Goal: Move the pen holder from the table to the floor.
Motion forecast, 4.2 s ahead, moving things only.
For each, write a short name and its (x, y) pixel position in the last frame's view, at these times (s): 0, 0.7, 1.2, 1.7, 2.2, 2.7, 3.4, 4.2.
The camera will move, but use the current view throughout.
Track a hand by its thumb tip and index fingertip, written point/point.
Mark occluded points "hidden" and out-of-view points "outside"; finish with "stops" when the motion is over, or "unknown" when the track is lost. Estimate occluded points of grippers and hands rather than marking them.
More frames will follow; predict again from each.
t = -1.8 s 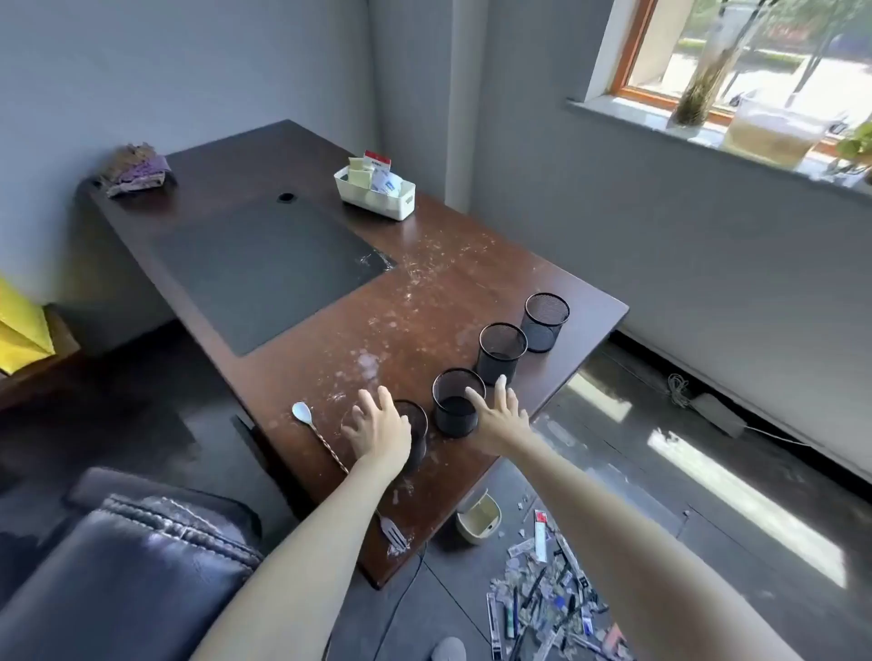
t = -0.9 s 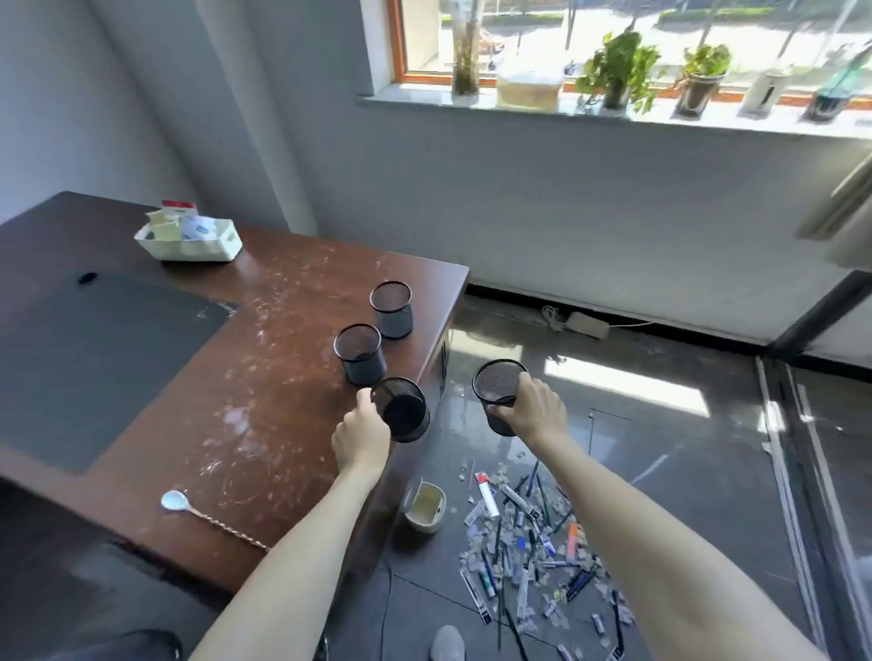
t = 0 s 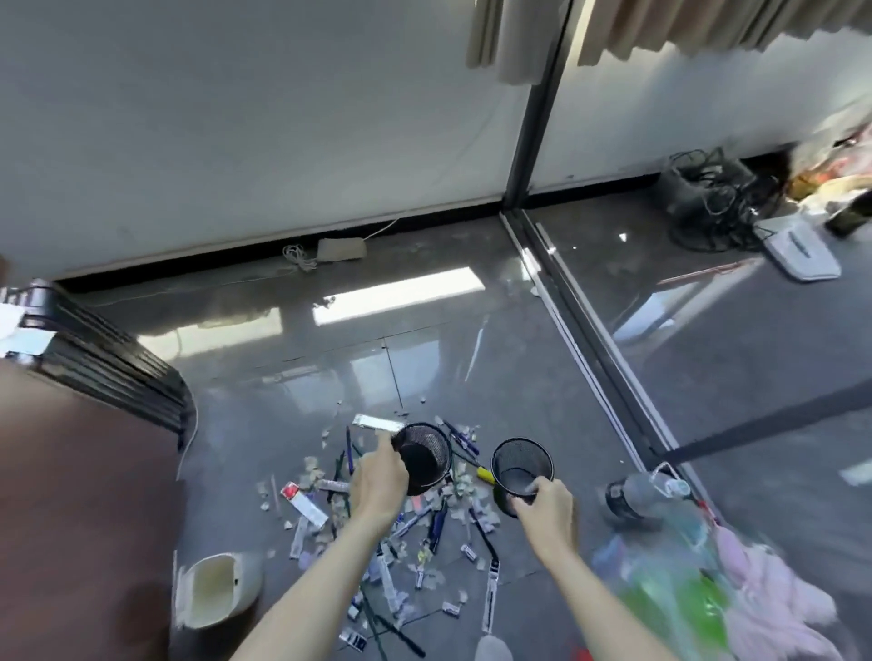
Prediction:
black mesh pen holder: (421, 457) (504, 471) (513, 448) stops
black mesh pen holder: (520, 473) (553, 477) (549, 450) (550, 442) stops
left hand: (383, 453)/(389, 447) (487, 473)/(489, 469) (499, 455)/(499, 449) (506, 460)/(496, 456) (469, 479)/(459, 474) (209, 537)/(210, 528) outside outside
right hand: (515, 500)/(522, 500) (546, 499)/(560, 489) (548, 470)/(556, 459) (545, 477)/(568, 456) (504, 491)/(522, 474) (320, 501)/(338, 470) outside outside

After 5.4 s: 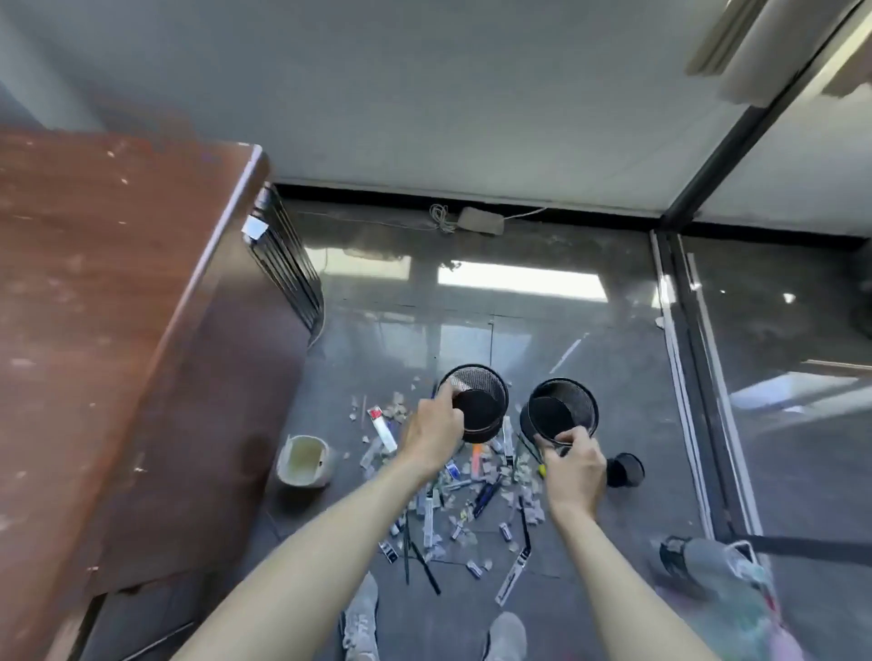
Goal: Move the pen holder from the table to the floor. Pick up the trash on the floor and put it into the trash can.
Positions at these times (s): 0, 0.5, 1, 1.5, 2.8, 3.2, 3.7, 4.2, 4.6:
black mesh pen holder: (474, 402) (526, 483) (585, 487) (601, 494) (588, 500) (610, 494) stops
black mesh pen holder: (559, 413) (612, 511) (627, 518) (634, 520) (640, 511) stops
left hand: (448, 408)/(456, 395) (513, 482)/(515, 477) (565, 488)/(565, 487) (585, 501)/(580, 500) (559, 485)/(567, 473) (468, 468)/(475, 454) (420, 496)/(413, 496) (435, 491)/(424, 495) (429, 489)/(419, 493)
right hand: (544, 446)/(556, 445) (595, 520)/(605, 530) (612, 522)/(619, 529) (617, 527)/(623, 532) (590, 501)/(590, 489) (517, 475)/(513, 462) (459, 491)/(458, 480) (469, 488)/(470, 485) (446, 517)/(460, 513)

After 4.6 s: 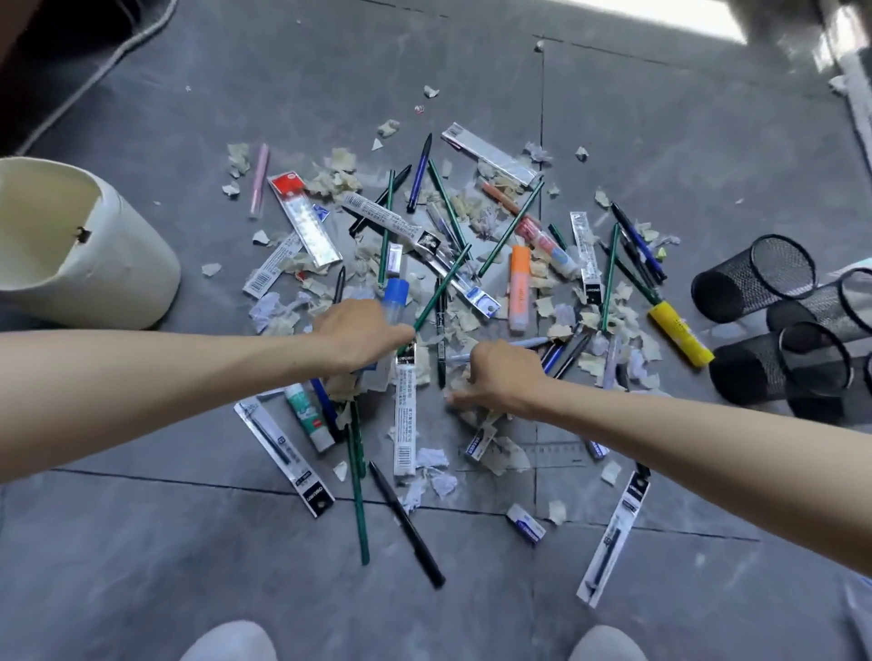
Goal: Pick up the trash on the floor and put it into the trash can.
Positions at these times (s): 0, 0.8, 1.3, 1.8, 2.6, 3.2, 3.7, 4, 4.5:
clear glue bottle with blue cap: (384, 320) (410, 377) (447, 388) (447, 396) (191, 470) (191, 489) (197, 476) (203, 487) (200, 491)
clear plastic ruler: (529, 455) (529, 455) (534, 461) (476, 434) (184, 525) (153, 525) (78, 582) stops
small white and blue eraser: (480, 442) (480, 442) (480, 442) (480, 442) (370, 469) (207, 510) (116, 570) stops
green and white glue stick: (309, 417) (309, 417) (309, 417) (309, 417) (309, 417) (309, 417) (282, 407) (242, 465) (210, 497)
pen refill packet with black end: (285, 457) (285, 457) (285, 457) (285, 457) (285, 457) (285, 457) (285, 457) (237, 480) (104, 578)
blue pen with black tip: (326, 406) (326, 406) (326, 406) (326, 406) (326, 406) (326, 406) (326, 406) (326, 406) (312, 382)
left hand: (406, 328)/(381, 335) (445, 398)/(439, 384) (477, 413)/(471, 411) (487, 425)/(486, 421) (231, 454)/(210, 443) (213, 465)/(168, 458) (214, 451)/(160, 448) (223, 460)/(158, 449) (201, 438)/(154, 434)
right hand: (447, 397)/(482, 385) (449, 409)/(456, 387) (542, 467)/(535, 437) (487, 430)/(494, 435) (424, 428)/(432, 407) (259, 464)/(279, 436) (282, 424)/(306, 426) (261, 468)/(285, 475) (325, 393)/(339, 392)

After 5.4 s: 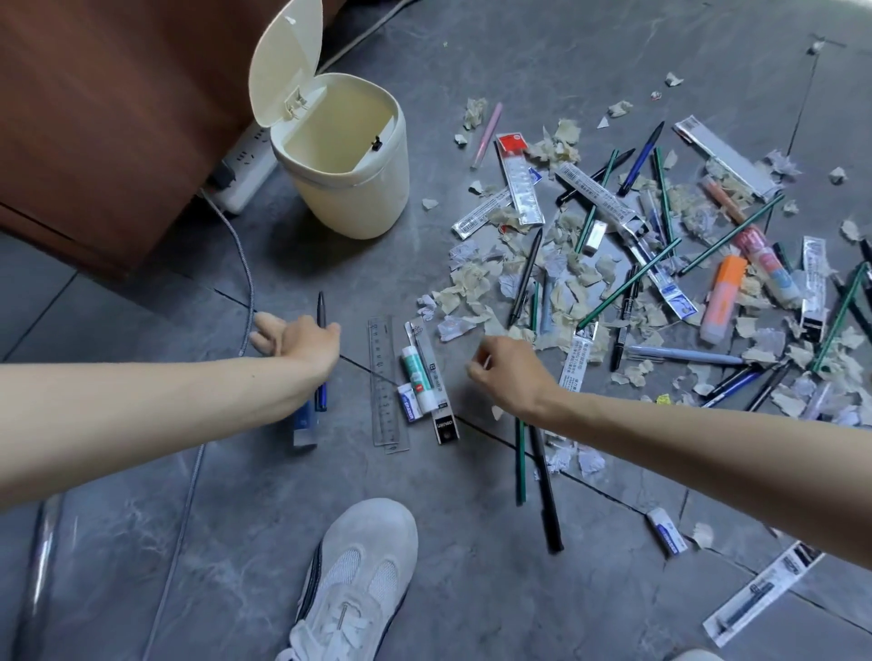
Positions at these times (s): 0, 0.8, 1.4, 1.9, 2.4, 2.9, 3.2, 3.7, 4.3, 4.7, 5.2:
clear glue bottle with blue cap: (302, 409) (428, 395) (447, 370) (453, 365) stops
blue pen with black tip: (322, 354) (439, 366) (419, 348) (376, 395) (382, 365) stops
black capped pen: (545, 491) (545, 491) (545, 491) (545, 491) (543, 485) (564, 447) (600, 408) (588, 395) (552, 447) (538, 456) (499, 429)
green pencil: (519, 443) (519, 443) (519, 443) (519, 443) (519, 443) (525, 441) (528, 446) (508, 419) (486, 421) (480, 438) (468, 387)
green pencil: (533, 320) (533, 320) (533, 320) (533, 320) (533, 320) (533, 320) (556, 344) (544, 419) (513, 422) (501, 426) (487, 386)
white barcode refill packet: (575, 361) (575, 361) (575, 361) (575, 361) (575, 361) (575, 361) (589, 375) (599, 411) (547, 418) (512, 417) (501, 463)
left hand: (325, 320)/(306, 331) (451, 343)/(444, 356) (426, 315)/(415, 334) (384, 369)/(372, 393) (447, 352)/(433, 368) (516, 349)/(511, 354) (538, 382)/(512, 373) (530, 480)/(522, 494) (508, 473)/(500, 482) (492, 475)/(483, 480) (479, 432)/(500, 435)
right hand: (470, 357)/(478, 369) (460, 415)/(424, 394) (447, 375)/(453, 377) (483, 370)/(496, 390) (512, 437)/(553, 429) (565, 392)/(579, 404) (585, 357)/(585, 379) (558, 373)/(568, 386) (502, 446)/(540, 441) (503, 448)/(531, 439) (469, 389)/(476, 413)

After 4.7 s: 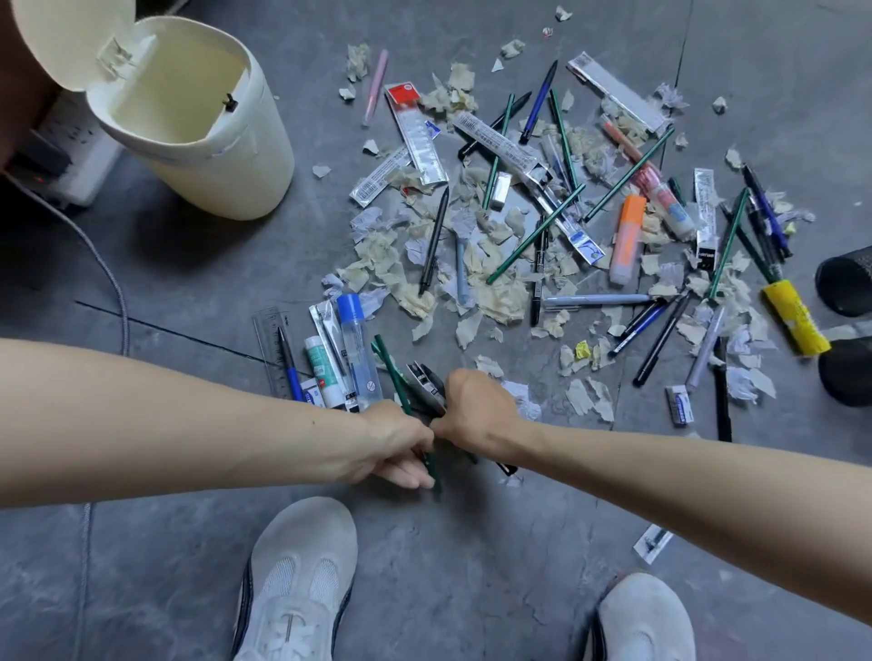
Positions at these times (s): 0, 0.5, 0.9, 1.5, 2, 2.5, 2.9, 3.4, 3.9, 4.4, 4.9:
clear glue bottle with blue cap: (358, 350) (358, 350) (358, 350) (361, 344) (337, 356) (330, 372) (319, 380) (346, 379) stops
black capped pen: (470, 423) (424, 403) (345, 383) (324, 411) stops
green pencil: (409, 416) (382, 367) (301, 368) (328, 361) (315, 359) (307, 368) (295, 374) (310, 370) stops
green pencil: (422, 402) (395, 365) (309, 350) (338, 414) stops
white barcode refill packet: (429, 391) (422, 441) (333, 390) (311, 433) stops
slim black pen: (433, 241) (433, 241) (433, 241) (433, 241) (433, 241) (433, 241) (433, 241) (433, 241) (433, 229) (441, 201) (410, 240)
gray-blue pen: (461, 270) (461, 270) (461, 270) (461, 270) (461, 270) (461, 270) (461, 270) (461, 270) (461, 257) (503, 218) (422, 238)
pile of torn paper scraps: (466, 255) (466, 255) (466, 255) (466, 255) (466, 255) (466, 255) (459, 260) (451, 257) (470, 236) stops
left hand: (426, 450)/(419, 457) (402, 411)/(423, 411) (319, 405)/(322, 406) (348, 400)/(342, 411) (349, 339)/(301, 345) (332, 358)/(284, 335) (325, 361)/(290, 331) (347, 314)/(347, 273) (435, 241)/(420, 246) (440, 232)/(431, 231) (430, 242)/(428, 249)
right hand: (434, 422)/(458, 408) (385, 369)/(395, 393) (308, 373)/(317, 369) (352, 325)/(364, 312) (370, 372)/(345, 340) (369, 334)/(328, 289) (364, 332)/(352, 274) (400, 346)/(393, 292) (459, 269)/(475, 278) (501, 253)/(497, 249) (414, 274)/(432, 302)

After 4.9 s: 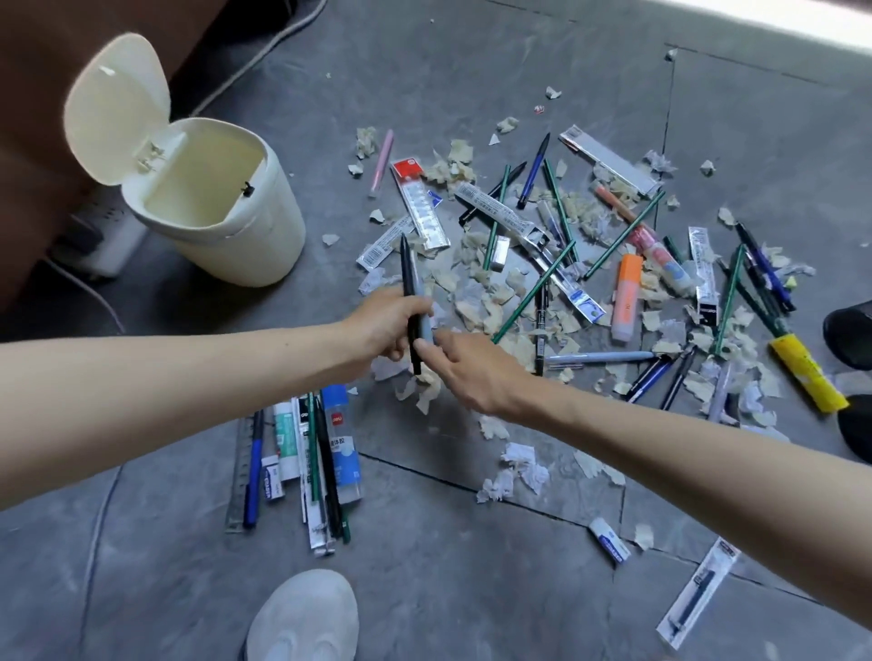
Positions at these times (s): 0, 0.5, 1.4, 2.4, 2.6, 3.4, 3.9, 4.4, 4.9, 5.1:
slim black pen: (410, 304) (285, 444) (305, 425) stops
gray-blue pen: (421, 303) (296, 447) (314, 465) stops
green pencil: (533, 292) (533, 292) (533, 292) (533, 292) (533, 292) (533, 292) (533, 292) (547, 297) (540, 295) (536, 267)
black pen with white label: (540, 328) (540, 328) (540, 328) (540, 328) (540, 328) (540, 328) (540, 328) (559, 309) (576, 293) (583, 268)
pile of torn paper scraps: (470, 307) (441, 324) (442, 328) (475, 352) (488, 370) (483, 377) (475, 371) (498, 378) (510, 393) (508, 383)
left hand: (429, 306)/(427, 313) (300, 445)/(287, 453) (390, 312)/(373, 270) (492, 277)/(477, 227) (496, 334)/(492, 288) (485, 348)/(495, 313) (505, 302)/(512, 274) (530, 325)/(536, 292) (549, 362)/(548, 348) (547, 319)/(536, 324)
right hand: (414, 338)/(432, 365) (372, 421)/(370, 362) (450, 410)/(451, 356) (509, 355)/(526, 319) (494, 333)/(514, 286) (492, 307)/(509, 266) (523, 332)/(523, 314) (573, 326)/(580, 329) (552, 327)/(578, 342) (555, 313)/(571, 324)

